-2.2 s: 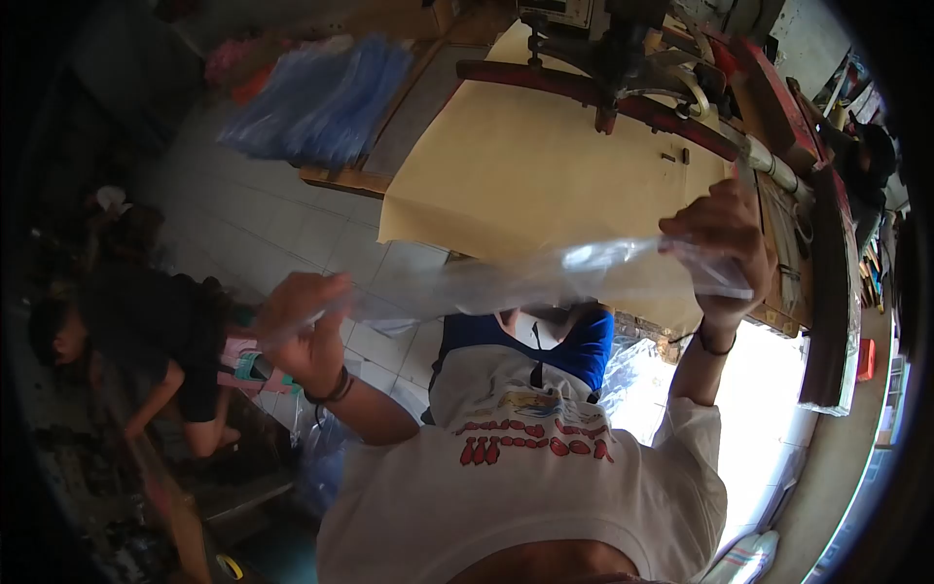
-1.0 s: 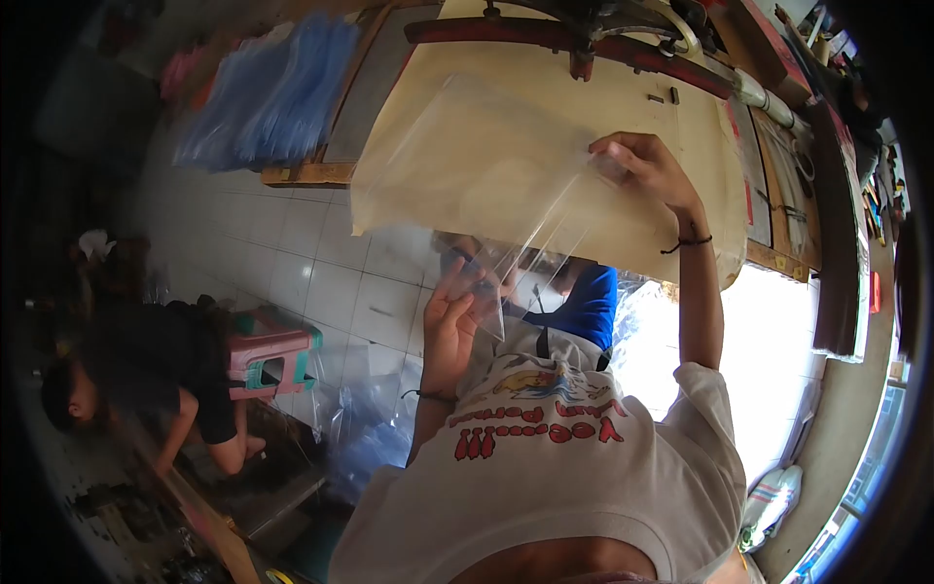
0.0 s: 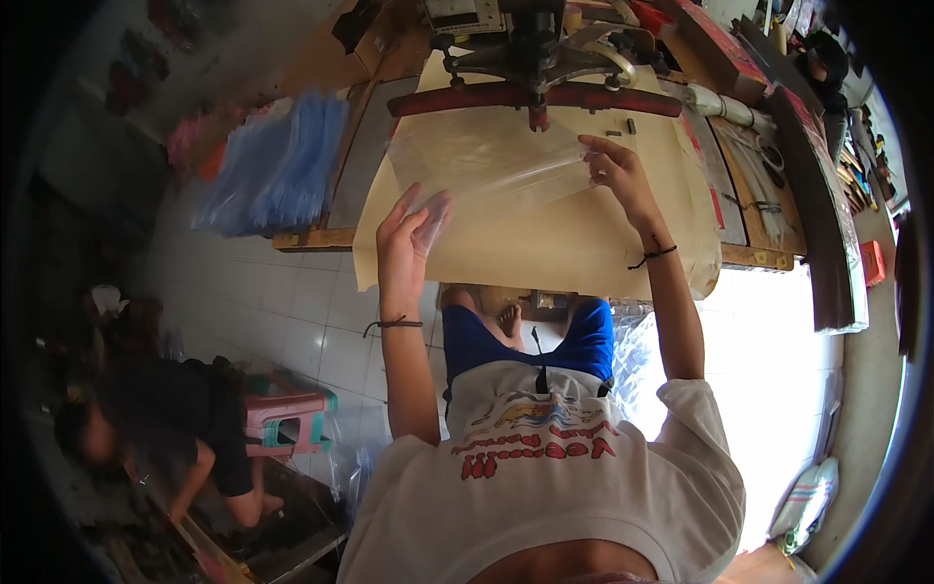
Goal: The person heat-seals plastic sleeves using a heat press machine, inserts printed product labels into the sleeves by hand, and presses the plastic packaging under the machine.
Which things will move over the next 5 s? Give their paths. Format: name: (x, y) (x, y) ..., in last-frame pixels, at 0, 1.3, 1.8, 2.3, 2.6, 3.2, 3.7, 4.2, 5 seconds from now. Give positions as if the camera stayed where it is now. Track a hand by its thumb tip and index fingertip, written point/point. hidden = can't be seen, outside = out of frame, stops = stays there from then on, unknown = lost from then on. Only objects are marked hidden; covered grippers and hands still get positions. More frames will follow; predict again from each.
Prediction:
clear plastic sleeve: (489, 164) (549, 133) (553, 117) (550, 117) (556, 115) (565, 115) stops
left hand: (424, 210)/(421, 187) (511, 145)/(485, 113) (493, 133)/(501, 118) (506, 126)/(505, 103) (501, 116)/(497, 109) (513, 126)/(514, 112) (511, 124)/(509, 111) (524, 130)/(523, 126) (537, 136)/(535, 130)
right hand: (592, 156)/(579, 141) (608, 157)/(624, 129) (625, 141)/(611, 127) (621, 135)/(606, 118) (609, 139)/(607, 117) (609, 138)/(616, 119) (617, 140)/(625, 126) stops

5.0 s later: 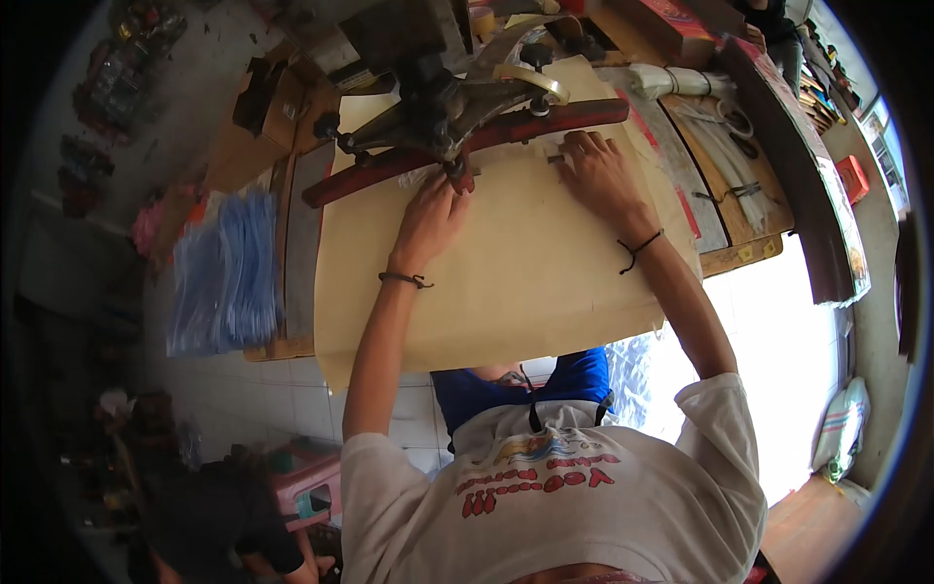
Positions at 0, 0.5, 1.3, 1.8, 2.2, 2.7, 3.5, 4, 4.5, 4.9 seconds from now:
left hand: (466, 193)/(463, 183) (465, 194)/(477, 171) (499, 193)/(497, 156) (501, 196)/(501, 161) (490, 198)/(490, 171) (442, 199)/(421, 179) (437, 209)/(420, 176) (436, 206)/(420, 178) (432, 207)/(418, 180) (423, 210)/(418, 183)

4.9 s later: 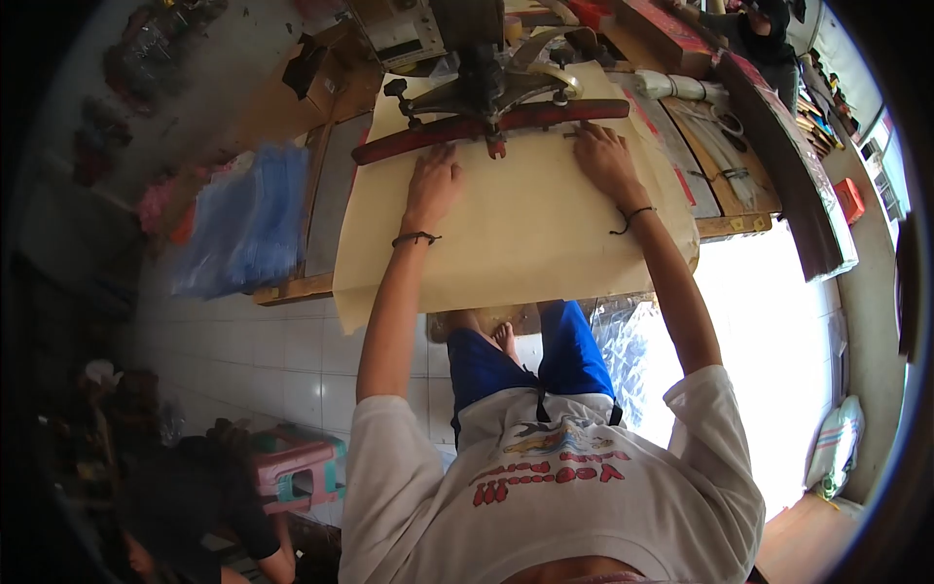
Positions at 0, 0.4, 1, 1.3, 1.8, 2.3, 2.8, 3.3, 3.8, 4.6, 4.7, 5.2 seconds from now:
left hand: (455, 166)/(451, 145) (461, 179)/(447, 153) (458, 269)/(451, 243) (456, 268)/(449, 245) (457, 269)/(449, 249) (461, 203)/(450, 178) (469, 182)/(464, 150) stops
right hand: (581, 144)/(581, 128) (577, 156)/(583, 134) (601, 210)/(600, 198) (599, 210)/(598, 193) (594, 213)/(589, 196) (586, 204)/(591, 176) (567, 162)/(575, 128) stops

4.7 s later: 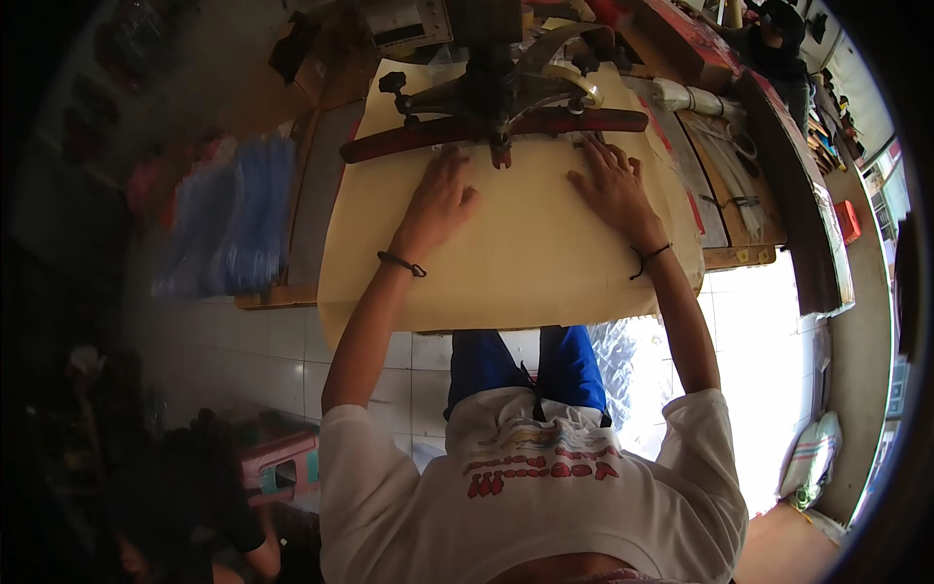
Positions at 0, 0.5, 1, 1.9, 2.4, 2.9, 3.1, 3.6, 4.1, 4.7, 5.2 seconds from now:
left hand: (468, 189)/(464, 158) (467, 187)/(460, 159) (468, 190)/(463, 158) (449, 288)/(445, 261) (451, 290)/(444, 264) (457, 289)/(440, 268) (462, 287)/(440, 266) (459, 286)/(449, 261) (452, 290)/(443, 262) stops
right hand: (576, 177)/(590, 140) (575, 176)/(588, 140) (579, 178)/(591, 144) (616, 264)/(616, 244) (619, 262)/(618, 264) (740, 284)/(728, 280) (741, 304)/(725, 309) (736, 267)/(721, 270) (739, 241)/(724, 258) (732, 238)/(721, 255) (729, 238)/(721, 256)

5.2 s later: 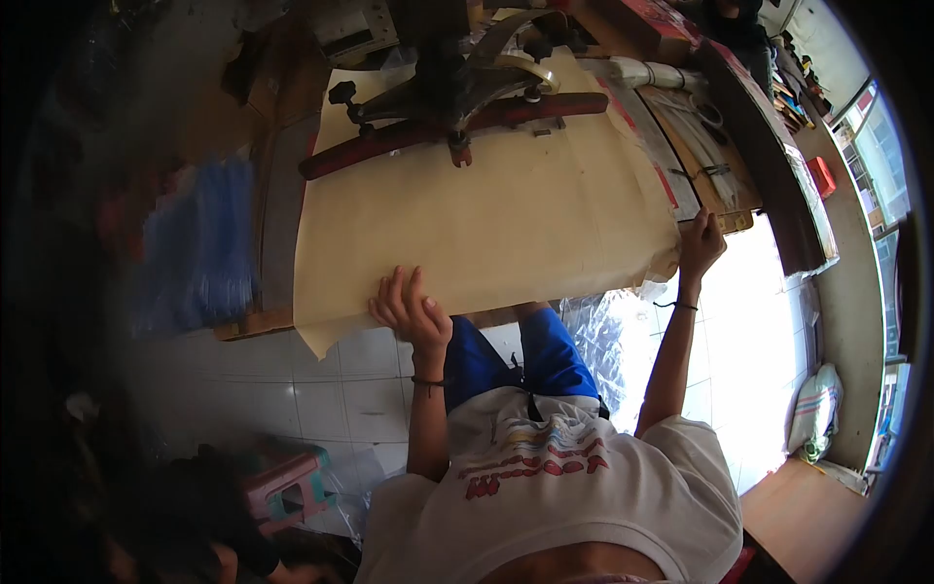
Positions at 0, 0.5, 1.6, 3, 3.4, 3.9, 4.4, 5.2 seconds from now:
narrow clear plastic strip: hidden (729, 173) (555, 261) (481, 169) (477, 165) (478, 165) (478, 165) (480, 158)
left hand: (425, 298)/(414, 269) (427, 299)/(417, 269) (498, 288)/(469, 246) (425, 169)/(430, 162) (423, 176)/(429, 169) (429, 167)/(433, 159) stops
right hand: (704, 209)/(697, 228) (743, 165)/(744, 170) (608, 247)/(601, 231) (524, 161)/(518, 153) stops

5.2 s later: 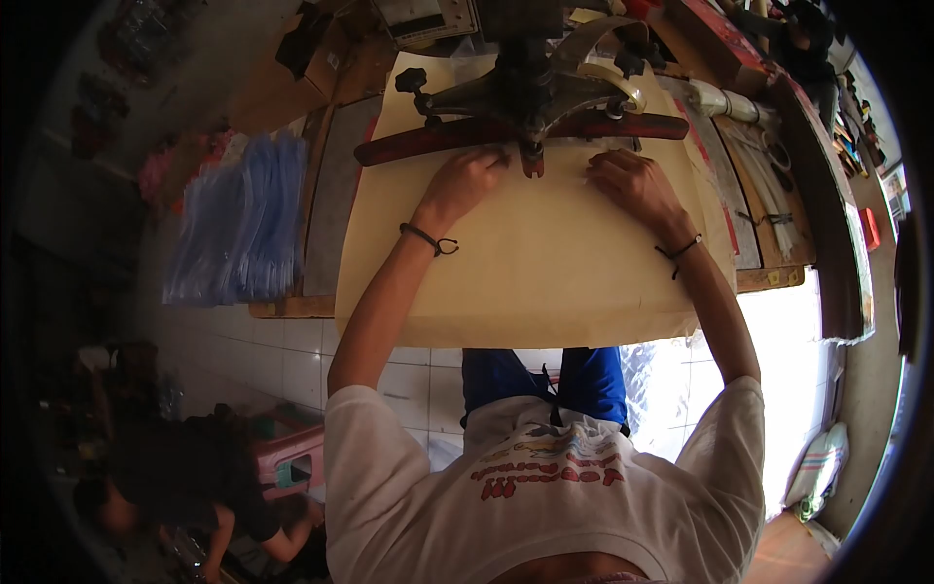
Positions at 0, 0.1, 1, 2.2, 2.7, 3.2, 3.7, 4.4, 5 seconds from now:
narrow clear plastic strip: (552, 171) (551, 170) (554, 160) (553, 155) (553, 154) (551, 151) (553, 149) (557, 155) (557, 155)
left hand: (491, 170)/(503, 159) (490, 171)/(503, 159) (493, 170)/(504, 157) (493, 170)/(500, 161) (492, 169)/(499, 162) (491, 168)/(498, 159) (489, 171)/(499, 159) (488, 257)/(480, 223) (460, 269)/(461, 256)
right hand: (600, 182)/(598, 174) (601, 181)/(598, 172) (605, 171)/(604, 163) (604, 165)/(599, 161) (607, 164)/(601, 159) (605, 161)/(601, 155) (605, 162)/(604, 157) (626, 238)/(622, 221) (641, 243)/(637, 231)

